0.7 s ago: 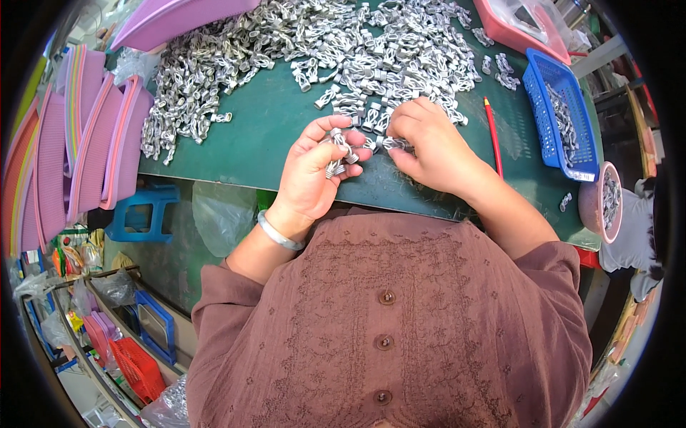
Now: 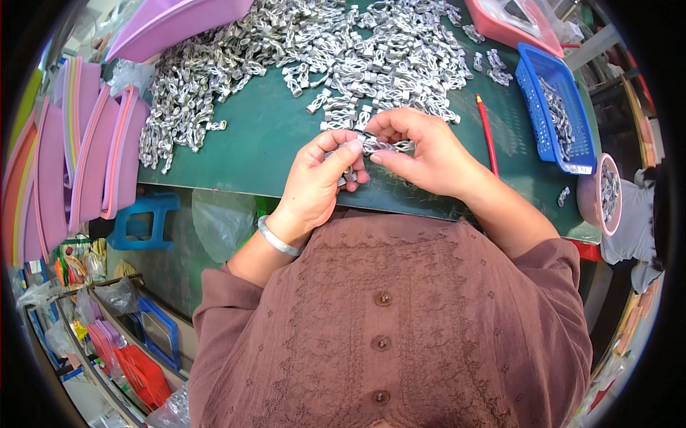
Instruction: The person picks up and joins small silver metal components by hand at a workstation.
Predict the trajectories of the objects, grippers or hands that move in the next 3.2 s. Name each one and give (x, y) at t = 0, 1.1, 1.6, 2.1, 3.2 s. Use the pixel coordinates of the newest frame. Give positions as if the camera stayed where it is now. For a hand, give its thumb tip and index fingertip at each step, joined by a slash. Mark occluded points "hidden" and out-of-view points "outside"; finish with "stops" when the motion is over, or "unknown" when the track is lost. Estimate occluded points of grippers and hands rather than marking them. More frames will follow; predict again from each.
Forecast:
silver metal component: (383, 146) (445, 165) (438, 165) (426, 145) (405, 140)
small bunch of silver metal components: (347, 173) (414, 179) (408, 174) (392, 172) (383, 160)
left hand: (353, 142)/(359, 143) (432, 151)/(434, 152) (430, 145)/(436, 147) (407, 137)/(413, 142) (391, 128)/(399, 132)
right hand: (380, 154)/(376, 132) (451, 180)/(442, 171) (446, 177)/(436, 171) (429, 167)/(437, 141) (420, 160)/(419, 125)

